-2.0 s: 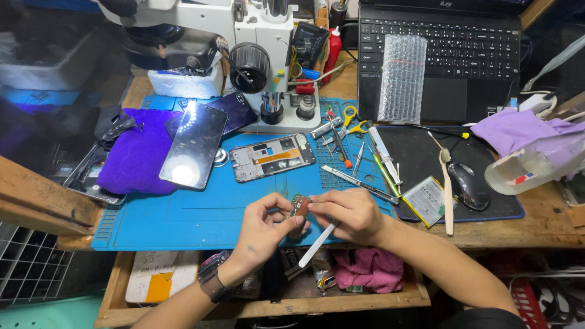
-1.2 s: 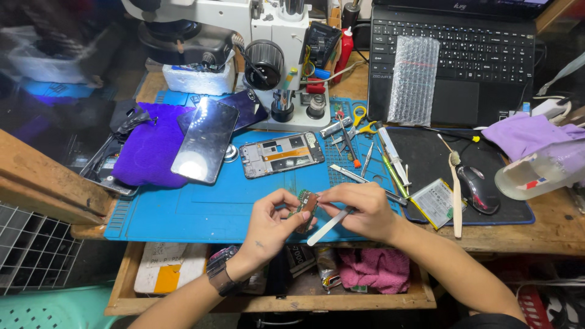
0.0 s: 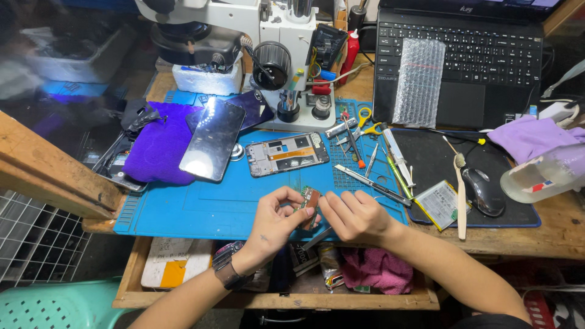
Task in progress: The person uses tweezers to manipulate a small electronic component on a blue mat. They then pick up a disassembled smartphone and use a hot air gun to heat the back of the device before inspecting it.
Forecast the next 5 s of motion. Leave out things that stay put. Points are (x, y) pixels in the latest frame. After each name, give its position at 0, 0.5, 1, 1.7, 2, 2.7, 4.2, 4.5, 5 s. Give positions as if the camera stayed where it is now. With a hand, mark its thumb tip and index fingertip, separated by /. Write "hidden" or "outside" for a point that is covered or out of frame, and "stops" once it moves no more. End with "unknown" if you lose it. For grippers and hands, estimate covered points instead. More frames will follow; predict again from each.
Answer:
small green phone circuit board: (310, 201) (299, 192) (341, 191) (339, 199) (339, 205) (343, 215) (380, 206) (377, 209) (375, 210)
long metal tweezers: (322, 236) (310, 225) (368, 221) (358, 228) (356, 241) (377, 251) (429, 201) (416, 197) (434, 188)
left hand: (310, 210)/(305, 204) (299, 202)/(295, 196) (340, 196)/(335, 192) (339, 205)/(333, 200) (338, 212)/(333, 207) (342, 221)/(337, 216) (378, 214)/(372, 208) (376, 215)/(369, 209) (375, 217)/(367, 211)
right hand: (330, 211)/(328, 197) (321, 199)/(315, 186) (360, 195)/(362, 180) (354, 199)/(355, 190) (355, 208)/(351, 193) (362, 212)/(363, 204) (411, 191)/(418, 189) (407, 201)/(415, 192) (434, 191)/(432, 203)

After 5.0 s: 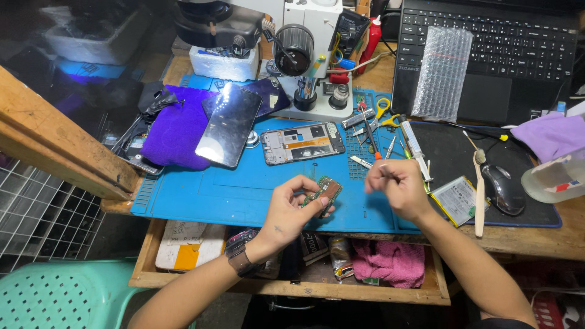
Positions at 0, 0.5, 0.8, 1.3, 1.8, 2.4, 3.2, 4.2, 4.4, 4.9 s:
small green phone circuit board: (326, 192) (329, 187) (328, 193) (311, 192) (280, 188) (272, 183) (238, 181) (230, 187) (225, 190) (224, 186)
long metal tweezers: (386, 174) (377, 145) (378, 153) (362, 149) (329, 146) (332, 146) (291, 158) (277, 170) (271, 175) (269, 175)
left hand: (325, 199)/(320, 192) (327, 193)/(324, 187) (326, 200)/(322, 193) (307, 201)/(304, 193) (276, 196)/(274, 190) (263, 196)/(268, 174) (234, 199)/(238, 170) (224, 205)/(229, 178) (218, 209)/(222, 181) (218, 204)/(222, 176)
right hand: (386, 176)/(382, 189) (377, 167)/(370, 175) (379, 179)/(370, 181) (367, 175)/(362, 181) (335, 170)/(331, 170) (319, 144)/(307, 155) (269, 159)/(270, 165) (253, 169)/(255, 174) (246, 173)/(249, 178) (243, 173)/(245, 176)

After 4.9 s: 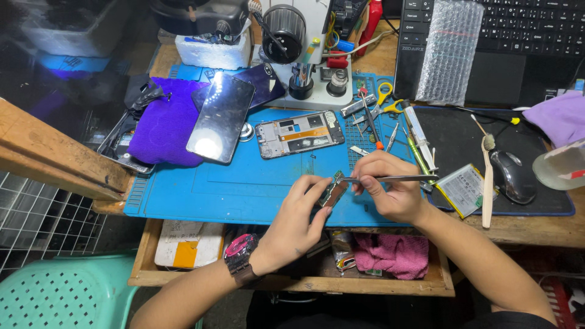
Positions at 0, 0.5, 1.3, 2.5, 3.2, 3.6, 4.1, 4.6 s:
small green phone circuit board: (334, 190) (332, 195) (326, 218) (321, 228) (312, 217) (311, 213) stops
long metal tweezers: (390, 178) (403, 175) (403, 205) (377, 176) (358, 190) (359, 183) (353, 174) (356, 174)
left hand: (328, 210)/(330, 180) (324, 213)/(327, 179) (315, 226)/(316, 215) (308, 236)/(310, 214) (299, 223)/(301, 203) (298, 219)/(299, 197) (298, 215)/(300, 191) (296, 220)/(298, 197)
right hand: (359, 177)/(358, 180) (374, 174)/(371, 173) (362, 214)/(354, 200) (338, 202)/(343, 182) (327, 208)/(326, 195) (325, 201)/(324, 190) (322, 196)/(323, 188) (324, 196)/(325, 189)

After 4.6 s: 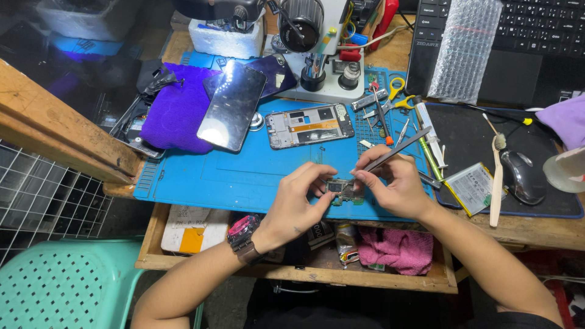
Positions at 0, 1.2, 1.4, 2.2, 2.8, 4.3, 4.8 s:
small green phone circuit board: (344, 189) (348, 182) (344, 182) (340, 169) (338, 161) (347, 153) (347, 153)
long metal tweezers: (391, 153) (391, 151) (388, 153) (381, 146) (352, 141) (348, 137) (347, 138)
left hand: (333, 194)/(335, 172) (339, 186)/(342, 167) (335, 186)/(339, 166) (333, 173)/(335, 155) (330, 163)/(331, 148) (337, 162)/(342, 148) (335, 162)/(337, 150)
right hand: (358, 173)/(359, 168) (361, 172)/(363, 165) (358, 170)/(359, 165) (353, 162)/(354, 159) (353, 163)/(354, 157) (349, 155)/(346, 155) (348, 155)/(344, 155)

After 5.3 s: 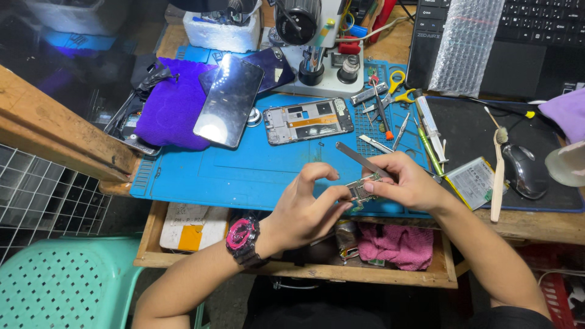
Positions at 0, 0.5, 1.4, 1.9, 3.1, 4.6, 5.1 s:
small green phone circuit board: (362, 189) (350, 210) (359, 230) (357, 223) (368, 214) (325, 222) (311, 224)
long metal tweezers: (364, 163) (348, 186) (357, 197) (365, 179) (377, 167) (348, 188) (417, 176)
left hand: (348, 206)/(344, 197) (343, 232)/(341, 217) (345, 252)/(340, 242) (336, 245)/(334, 240) (324, 238)/(319, 234) (307, 231)/(305, 228) (296, 232)/(292, 228)
right hand: (365, 189)/(361, 187) (352, 214)/(348, 210) (360, 230)/(357, 225) (367, 216)/(373, 214) (379, 206)/(391, 207) (347, 213)/(337, 207) (425, 167)/(395, 177)

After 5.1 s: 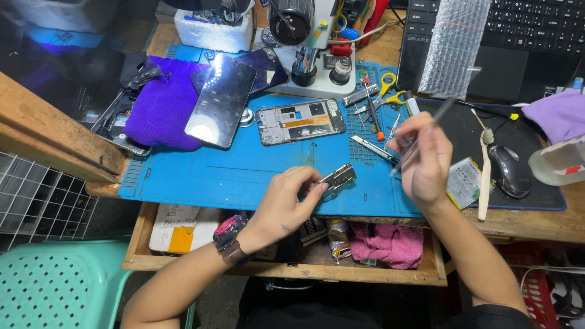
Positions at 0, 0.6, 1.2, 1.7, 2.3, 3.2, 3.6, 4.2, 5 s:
small green phone circuit board: (336, 180) (334, 180) (332, 179) (328, 182) (333, 176) (342, 147) (337, 143) (337, 143) (342, 146)
long metal tweezers: (421, 137) (398, 145) (388, 146) (388, 153) (386, 157) (398, 153) (393, 140) (386, 135) (432, 123)
left hand: (325, 185)/(320, 184) (329, 197)/(327, 169) (328, 204)/(326, 170) (319, 201)/(323, 170) (323, 197)/(326, 167) (328, 157)/(337, 137) (329, 163)/(329, 135) (332, 164)/(329, 137) (332, 164)/(332, 139)
right hand: (428, 128)/(404, 140) (370, 154)/(366, 159) (360, 155)/(357, 159) (362, 158)/(359, 163) (369, 156)/(369, 159) (376, 151)/(368, 147) (371, 138)/(366, 136) (367, 137)/(363, 136) (408, 121)/(407, 116)

